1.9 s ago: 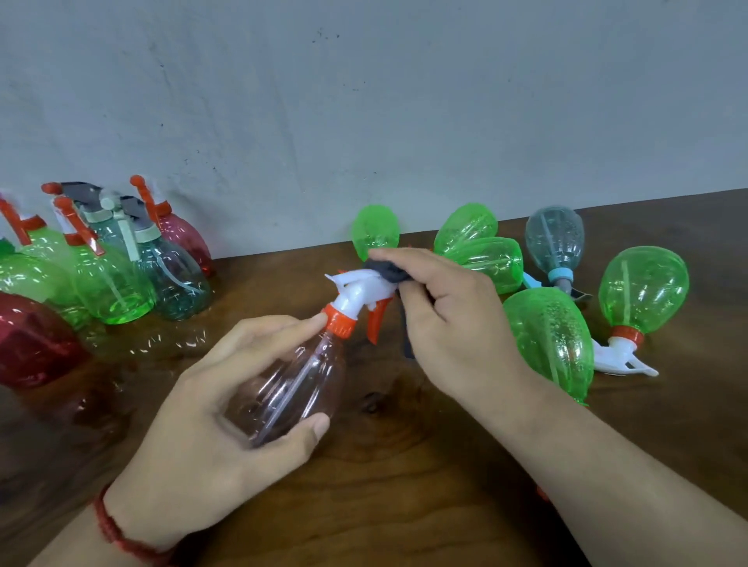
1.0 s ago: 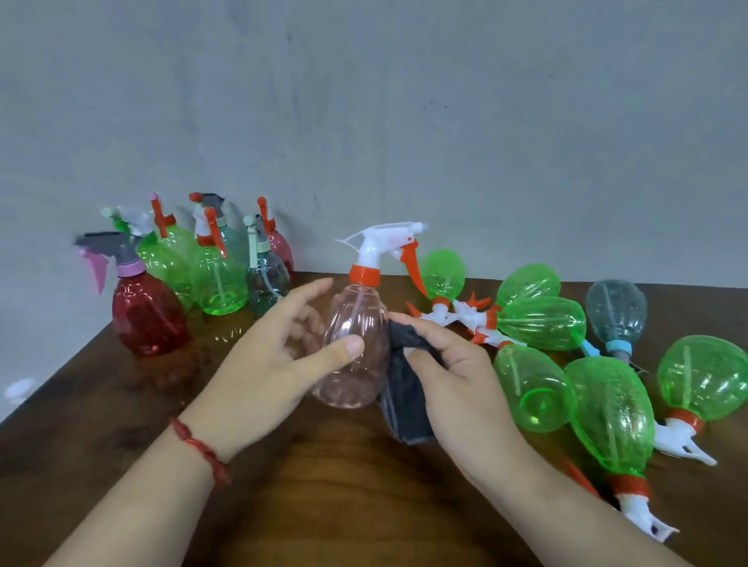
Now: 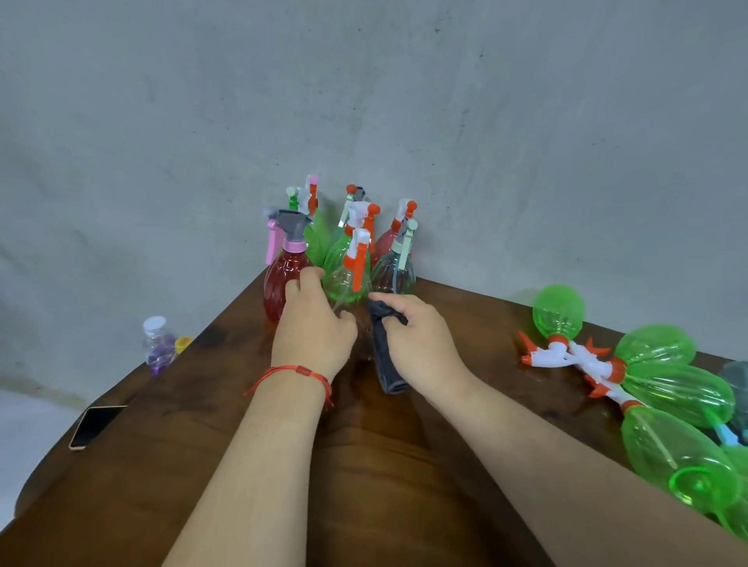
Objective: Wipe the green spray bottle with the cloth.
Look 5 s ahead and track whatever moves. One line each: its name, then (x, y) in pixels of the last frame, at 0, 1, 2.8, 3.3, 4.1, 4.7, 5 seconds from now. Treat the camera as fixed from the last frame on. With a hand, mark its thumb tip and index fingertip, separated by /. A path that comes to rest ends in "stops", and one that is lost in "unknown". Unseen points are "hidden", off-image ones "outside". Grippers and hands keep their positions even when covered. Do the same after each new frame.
dark grey cloth: (385, 345) outside (640, 439) (652, 427) (618, 444) (640, 439) (612, 445)
green spray bottle: (673, 454) (673, 454) (607, 387) (596, 426) (545, 370) (579, 421) (536, 371)
left hand: (343, 311)/(323, 271) (665, 499)/(651, 440) (676, 453)/(588, 359) (624, 513)/(615, 371) (599, 450)/(565, 328) (601, 498)/(608, 375) (583, 446)/(559, 330)
right hand: (392, 314)/(370, 291) outside (643, 402)/(630, 380) (662, 405)/(659, 372) (632, 445)/(614, 402) (637, 426)/(629, 385) (632, 446)/(605, 402)

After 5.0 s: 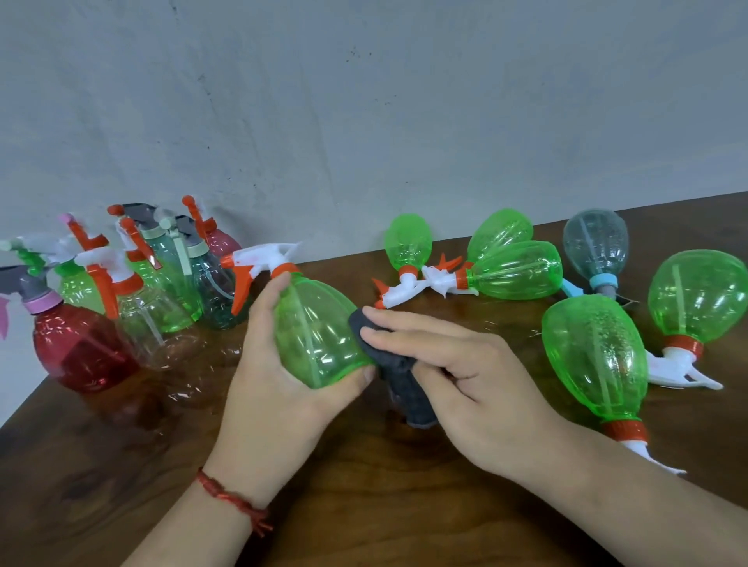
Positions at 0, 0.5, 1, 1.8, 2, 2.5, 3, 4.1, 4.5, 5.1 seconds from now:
dark grey cloth: (397, 368) (418, 350) (385, 380) (389, 375) (394, 371) (427, 357) (428, 358) (439, 363) (423, 365) (444, 360)
green spray bottle: (313, 325) (377, 353) (302, 328) (311, 330) (329, 336) (370, 351) (374, 355) (387, 378) (361, 356) (388, 373)
left hand: (378, 381)/(305, 273) (396, 408)/(370, 293) (364, 370)/(283, 268) (374, 376)/(291, 275) (386, 390)/(312, 281) (415, 422)/(359, 292) (416, 425)/(361, 295) (432, 450)/(383, 312) (420, 420)/(353, 302) (441, 450)/(383, 321)
right hand: (426, 357)/(369, 328) (429, 335)/(387, 292) (410, 365)/(353, 333) (409, 360)/(355, 332) (413, 353)/(359, 324) (426, 337)/(380, 308) (425, 329)/(381, 297) (428, 337)/(387, 306) (422, 351)/(376, 329) (435, 342)/(384, 307)

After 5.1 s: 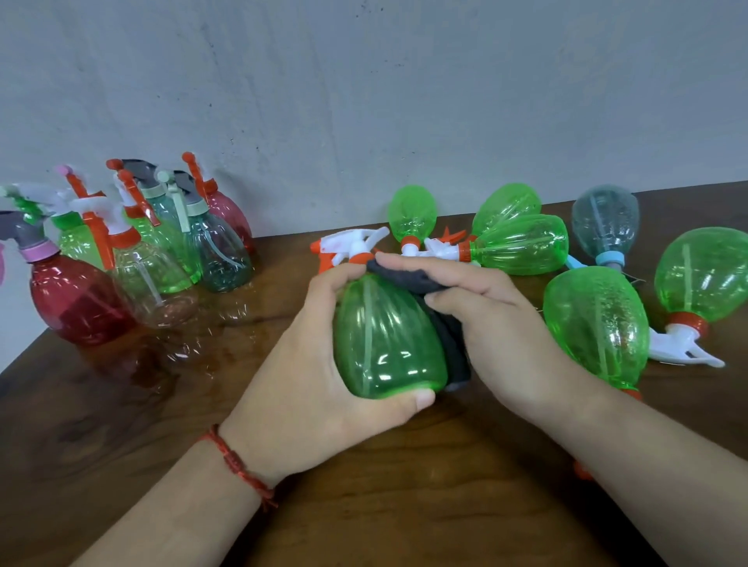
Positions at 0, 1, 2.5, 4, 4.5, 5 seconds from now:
dark grey cloth: (442, 321) (440, 314) (402, 346) (434, 318) (407, 339) (422, 329)
green spray bottle: (383, 327) (383, 321) (323, 296) (383, 322) (351, 311) (358, 307)
left hand: (433, 407)/(381, 278) (432, 395)/(375, 264) (394, 342)/(322, 245) (425, 392)/(373, 262) (398, 372)/(342, 254) (403, 367)/(344, 245)
right hand: (433, 304)/(383, 265) (431, 300)/(383, 265) (415, 320)/(360, 285) (426, 304)/(380, 269) (416, 313)/(363, 282) (417, 314)/(369, 280)

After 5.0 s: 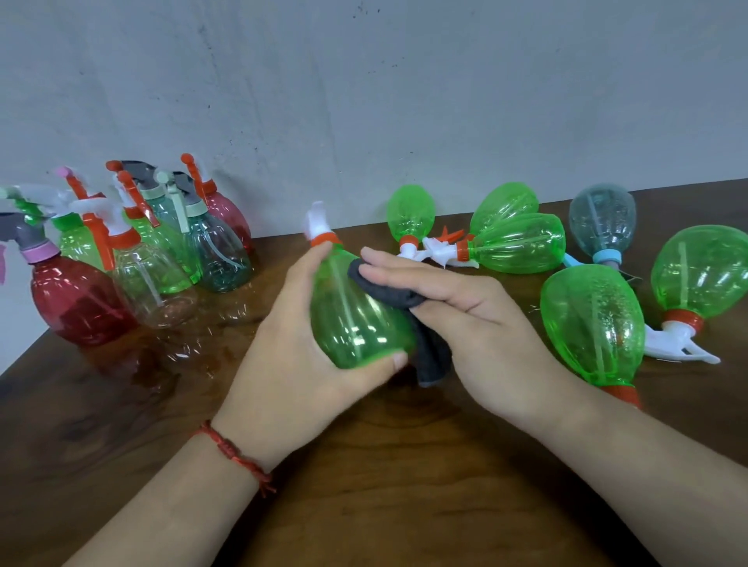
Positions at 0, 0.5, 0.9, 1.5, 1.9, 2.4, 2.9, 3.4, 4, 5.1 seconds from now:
dark grey cloth: (418, 327) (433, 315) (431, 318) (441, 302) (405, 335) (436, 309) (436, 319) (412, 333) (368, 342) (383, 346)
green spray bottle: (355, 306) (379, 321) (372, 314) (380, 308) (326, 286) (372, 312) (369, 305) (342, 304) (317, 307) (299, 262)
left hand: (400, 365)/(341, 245) (424, 396)/(370, 255) (419, 387)/(365, 253) (413, 374)/(361, 248) (374, 333)/(315, 229) (419, 379)/(354, 244) (408, 344)/(344, 244) (368, 299)/(328, 245) (312, 266)/(306, 248) (331, 285)/(292, 230)
right hand: (413, 313)/(366, 279) (422, 291)/(381, 250) (418, 298)/(379, 259) (430, 282)/(395, 241) (409, 308)/(376, 256) (424, 286)/(386, 244) (413, 289)/(380, 248) (413, 306)/(373, 266) (397, 325)/(338, 296) (400, 309)/(357, 300)

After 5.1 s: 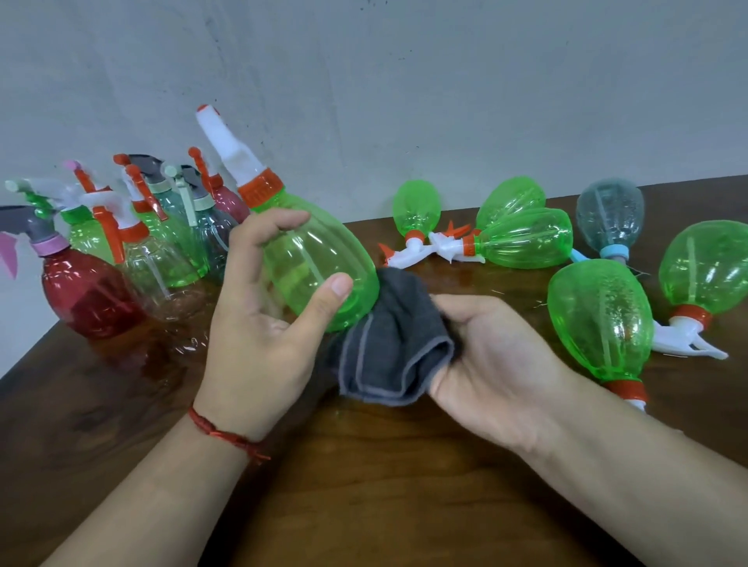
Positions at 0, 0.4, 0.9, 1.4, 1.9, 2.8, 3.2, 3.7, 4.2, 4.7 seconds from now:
dark grey cloth: (392, 339) (425, 316) (425, 324) (481, 229) (418, 229) (461, 267) (457, 276) (451, 241) (447, 311) (435, 305)
green spray bottle: (310, 255) (348, 295) (358, 291) (386, 311) (411, 330) (405, 327) (382, 315) (391, 316) (386, 301) (358, 295)
left hand: (341, 277)/(302, 223) (396, 309)/(322, 222) (376, 294)/(341, 239) (443, 364)/(355, 218) (466, 385)/(390, 233) (447, 371)/(370, 232) (418, 349)/(347, 227) (433, 361)/(359, 223) (415, 325)/(351, 247) (399, 303)/(356, 246)
right hand: (409, 303)/(365, 293) (414, 286)/(400, 256) (420, 290)/(399, 261) (488, 217)/(472, 174) (434, 275)/(388, 230) (463, 248)/(435, 200) (466, 252)/(436, 214) (461, 252)/(433, 207) (444, 267)/(423, 243) (451, 266)/(421, 244)

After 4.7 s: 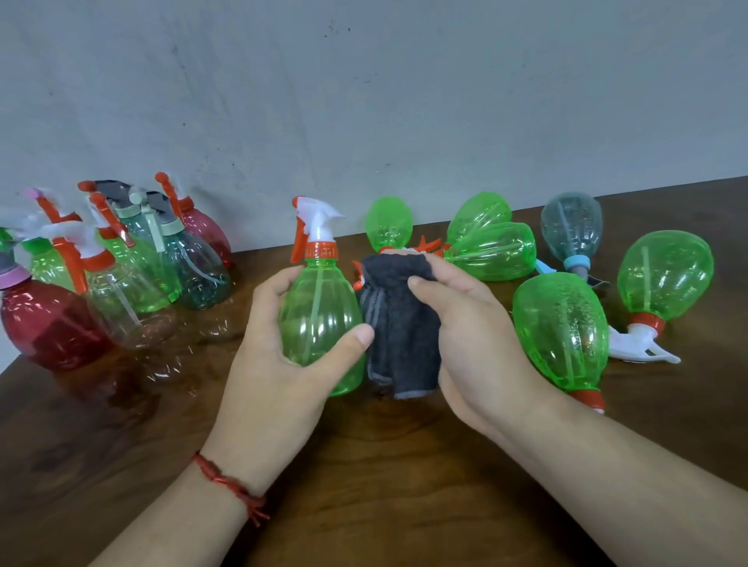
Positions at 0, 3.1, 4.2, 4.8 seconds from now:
dark grey cloth: (401, 325) (393, 361) (316, 381) (238, 359)
green spray bottle: (321, 320) (310, 313) (235, 314) (144, 288)
left hand: (361, 327)/(319, 271) (309, 298)/(301, 270) (246, 319)/(219, 277) (168, 297)/(145, 301)
right hand: (415, 286)/(384, 266) (401, 327)/(354, 292) (321, 341)/(257, 322) (237, 317)/(189, 297)

